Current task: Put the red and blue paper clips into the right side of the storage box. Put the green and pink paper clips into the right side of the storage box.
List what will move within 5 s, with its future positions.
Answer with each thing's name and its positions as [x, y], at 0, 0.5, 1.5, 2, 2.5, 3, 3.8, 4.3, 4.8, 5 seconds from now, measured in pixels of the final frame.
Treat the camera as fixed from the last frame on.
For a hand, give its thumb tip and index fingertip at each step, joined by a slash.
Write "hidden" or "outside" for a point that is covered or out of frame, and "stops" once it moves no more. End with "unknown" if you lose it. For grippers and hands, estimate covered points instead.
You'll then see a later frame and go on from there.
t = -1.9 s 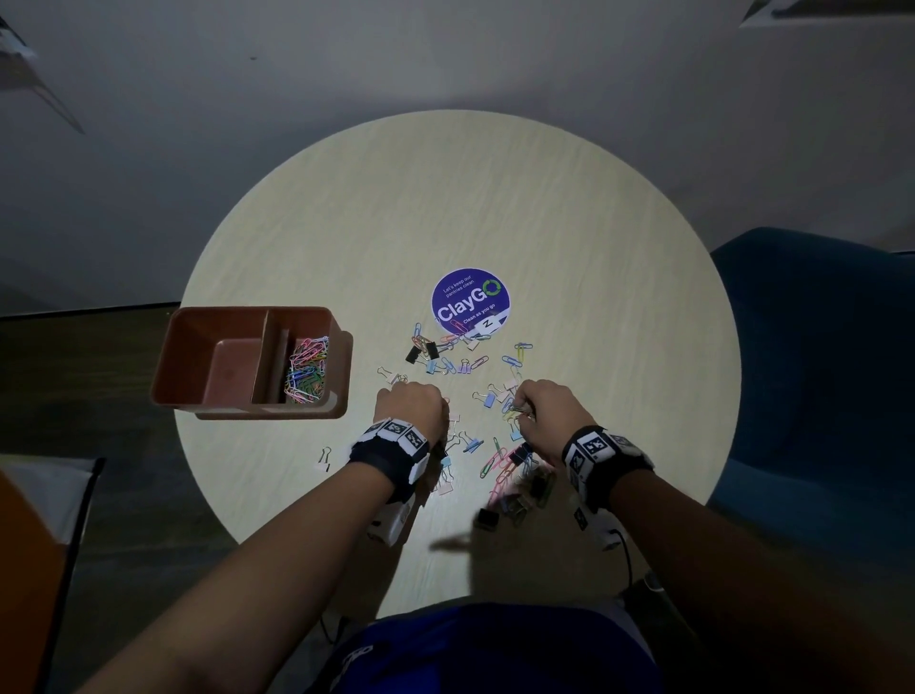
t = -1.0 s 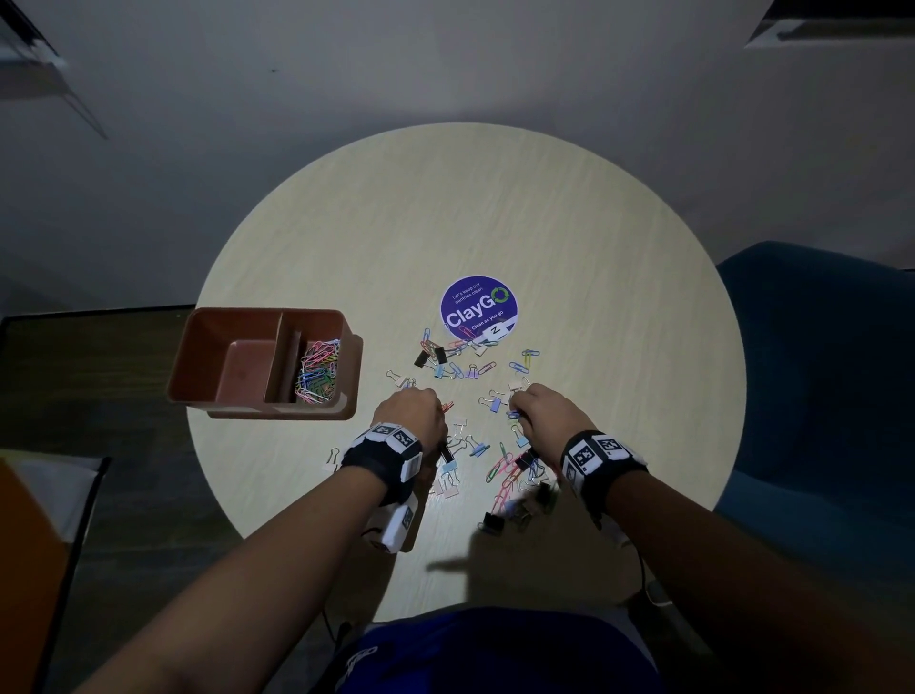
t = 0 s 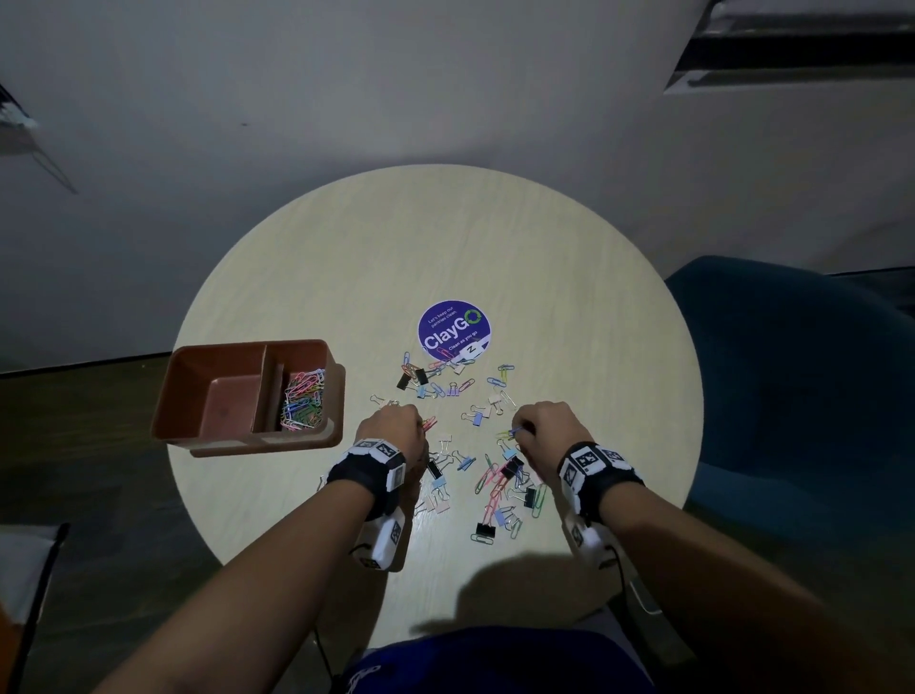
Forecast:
red paper clips: [429, 425] [439, 422] [275, 384] hidden hidden hidden hidden hidden hidden hidden
blue paper clips: [513, 432] [503, 408] [294, 378] hidden hidden hidden hidden hidden hidden hidden
left hand: [418, 424]/[416, 427] [430, 419]/[425, 424] [272, 389]/[267, 382] [350, 388]/[354, 391] [369, 447]/[376, 450] [374, 450]/[375, 448] [406, 438]/[396, 435] [475, 463]/[470, 459] [472, 473]/[468, 464] [477, 462]/[478, 452]
right hand: [523, 429]/[518, 434] [511, 416]/[509, 412] [298, 375]/[296, 373] [446, 384]/[437, 392] [536, 440]/[522, 449] [518, 470]/[505, 466] [500, 461]/[493, 460] [505, 468]/[507, 475] [535, 473]/[528, 476] [543, 470]/[533, 470]

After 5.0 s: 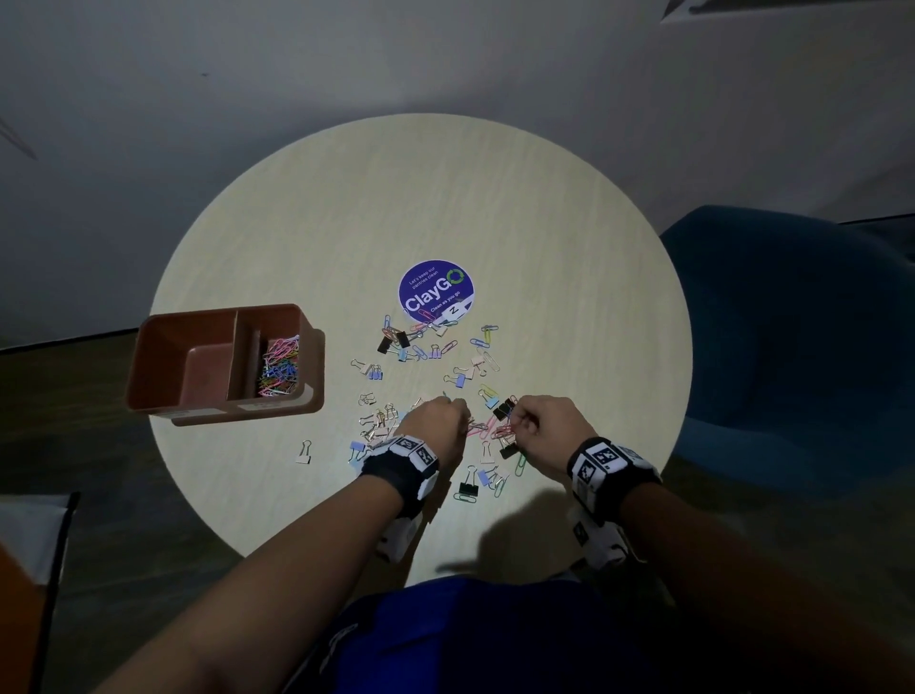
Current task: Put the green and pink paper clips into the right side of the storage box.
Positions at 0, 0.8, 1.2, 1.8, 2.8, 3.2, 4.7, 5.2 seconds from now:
green and pink paper clips: hidden [460, 421] [460, 422] [458, 422] [379, 359] [259, 340] hidden hidden
pink and green paper clips: [516, 424] [529, 433] [523, 453] [522, 449] [442, 399] [287, 336] hidden hidden
left hand: [459, 423]/[461, 414] [444, 421]/[443, 415] [445, 421]/[443, 414] [445, 423]/[445, 414] [378, 356]/[376, 364] [246, 345]/[250, 345] [385, 359]/[391, 364] [380, 328]/[383, 327]
right hand: [525, 430]/[514, 430] [545, 432]/[545, 434] [531, 461]/[518, 447] [532, 453]/[535, 457] [458, 405]/[457, 411] [290, 343]/[292, 350] [513, 372]/[498, 376] [483, 332]/[485, 322]

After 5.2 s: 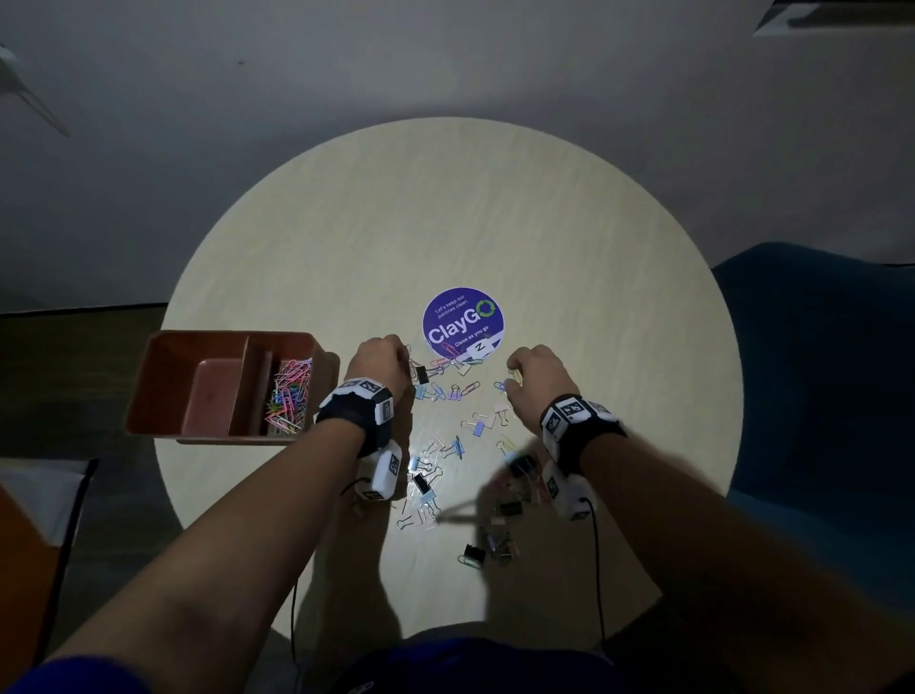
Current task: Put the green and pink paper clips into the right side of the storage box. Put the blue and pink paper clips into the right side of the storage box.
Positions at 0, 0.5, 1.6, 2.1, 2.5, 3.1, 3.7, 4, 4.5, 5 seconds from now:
left hand: [398, 362]/[402, 359] [401, 368]/[411, 367] [389, 385]/[392, 384] [390, 386]/[395, 381] [395, 394]/[398, 387] [387, 382]/[396, 378] [411, 385]/[411, 381] [401, 389]/[410, 384] [397, 387]/[404, 384] [406, 393]/[413, 387]
right hand: [509, 378]/[512, 365] [454, 353]/[455, 334] [472, 380]/[467, 379] [496, 367]/[486, 367] [491, 368]/[481, 356] [462, 365]/[460, 370] [478, 396]/[473, 387] [475, 398]/[475, 381] [497, 379]/[489, 383] [475, 398]/[483, 392]

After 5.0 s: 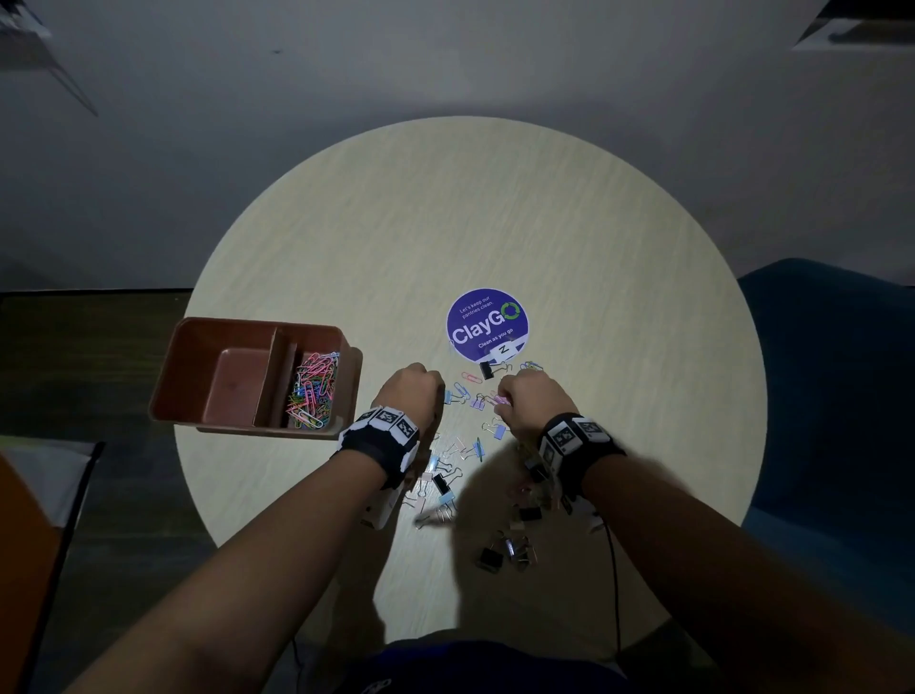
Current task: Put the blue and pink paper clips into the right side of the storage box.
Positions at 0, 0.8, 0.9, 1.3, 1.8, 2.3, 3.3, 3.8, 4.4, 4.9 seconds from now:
blue and pink paper clips: [446, 398] [445, 395] [441, 377] [325, 361] [321, 369] hidden hidden hidden hidden hidden
pink paper clips: [500, 401] [502, 390] [504, 380] [344, 359] hidden hidden hidden hidden hidden hidden
left hand: [429, 392]/[435, 386] [438, 397]/[433, 396] [431, 375]/[428, 379] [303, 350]/[309, 353] [305, 355]/[312, 356] [385, 449]/[394, 451] [473, 430]/[475, 430] [469, 374]/[474, 378] [469, 388]/[465, 378] [448, 390]/[461, 390]
right hand: [498, 401]/[506, 395] [515, 397]/[515, 408] [503, 384]/[502, 392] [350, 360]/[349, 362] [406, 359]/[401, 368] [526, 434]/[508, 441] [551, 438]/[551, 435] [538, 405]/[548, 396] [534, 375]/[537, 359] [540, 377]/[537, 375]

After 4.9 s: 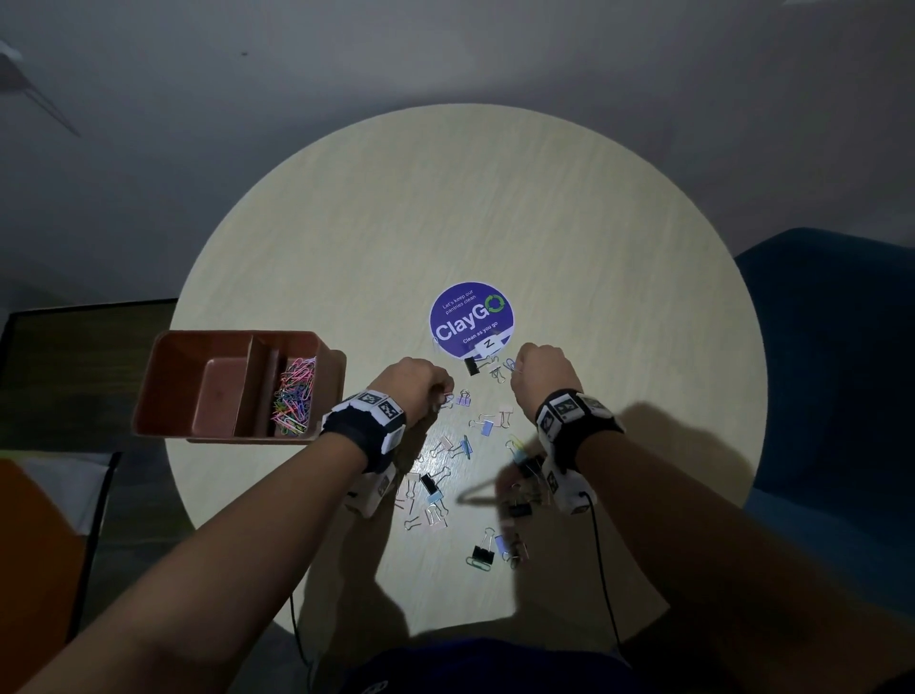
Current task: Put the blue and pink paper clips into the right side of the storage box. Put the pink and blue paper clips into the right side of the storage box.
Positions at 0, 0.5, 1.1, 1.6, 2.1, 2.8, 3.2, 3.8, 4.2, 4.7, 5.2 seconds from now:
pink and blue paper clips: [442, 393] [438, 373] [434, 348] [443, 356] [451, 364] [442, 367] [442, 369] [443, 366] [452, 372] [466, 386] [364, 359]
blue and yellow paper clips: [509, 365] [507, 373] [525, 377] [509, 367] [497, 369] [525, 371] [524, 372] [516, 374] [538, 389] [543, 412] [407, 375]
pale yellow binder clip: [496, 373] [496, 373] [496, 373] [496, 373] [496, 373] [512, 376] [509, 376] [503, 372] [525, 391] stops
left hand: [432, 389]/[446, 387] [439, 392]/[446, 387] [435, 349]/[432, 340] [427, 355]/[430, 347] [446, 366]/[453, 367] [438, 368]/[447, 371] [438, 369]/[447, 373] [444, 372]/[448, 373] [449, 368]/[457, 376] [466, 388]/[472, 395] [368, 360]/[384, 347]
right hand: [526, 370]/[524, 368] [521, 378]/[524, 373] [528, 386]/[524, 381] [508, 371]/[498, 365] [510, 363]/[496, 361] [539, 372]/[527, 374] [534, 375]/[525, 376] [526, 382]/[529, 383] [550, 403]/[545, 406] [557, 431]/[556, 428] [425, 391]/[414, 388]

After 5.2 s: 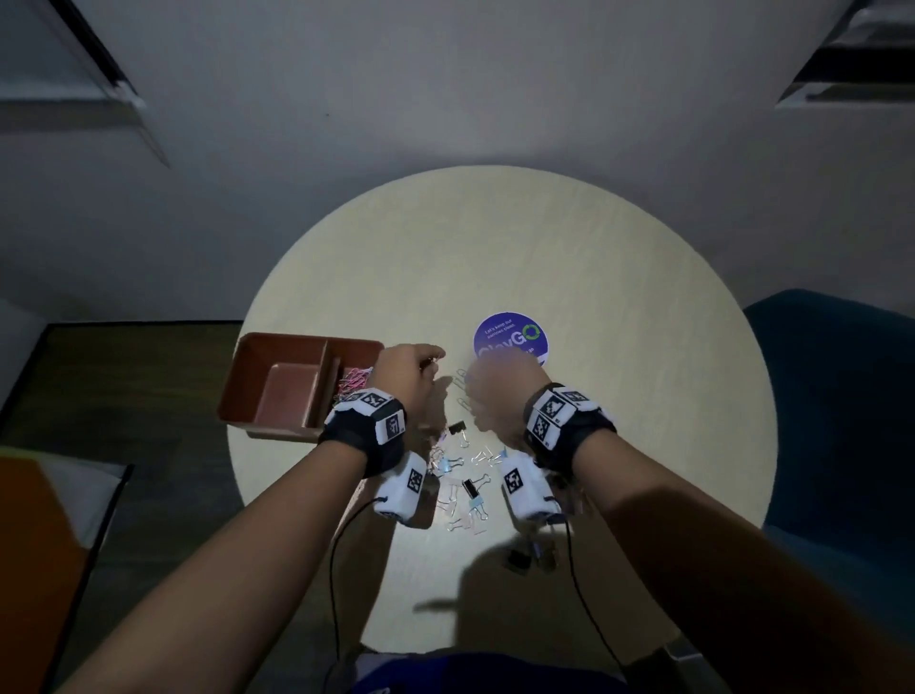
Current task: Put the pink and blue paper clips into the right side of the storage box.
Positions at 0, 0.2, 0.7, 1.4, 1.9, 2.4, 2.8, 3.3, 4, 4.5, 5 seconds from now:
pink and blue paper clips: [427, 363] [367, 368] hidden hidden hidden hidden hidden hidden hidden hidden hidden
blue and yellow paper clips: [466, 379] [390, 361] hidden hidden hidden hidden hidden hidden hidden hidden hidden
salmon pink paper clips: hidden hidden hidden [585, 500] [583, 483] [583, 466] [580, 467] [589, 474] [583, 488] [588, 510] [595, 517]
left hand: [430, 365]/[443, 356] [360, 353]/[377, 345] [363, 362]/[377, 363] [531, 454]/[538, 458] [545, 463]/[549, 456] [541, 455]/[543, 454] [541, 450]/[542, 450] [541, 467]/[535, 457] [541, 489]/[540, 490] [537, 484]/[528, 482] [533, 468]/[531, 473]
right hand: [480, 394]/[473, 390] [396, 374]/[393, 370] [448, 361]/[438, 371] [608, 481]/[592, 481] [582, 484]/[581, 475] [592, 467]/[587, 475] [584, 470]/[582, 468] [591, 477]/[589, 482] [578, 496]/[577, 496] [583, 486]/[580, 491] [599, 491]/[608, 498]

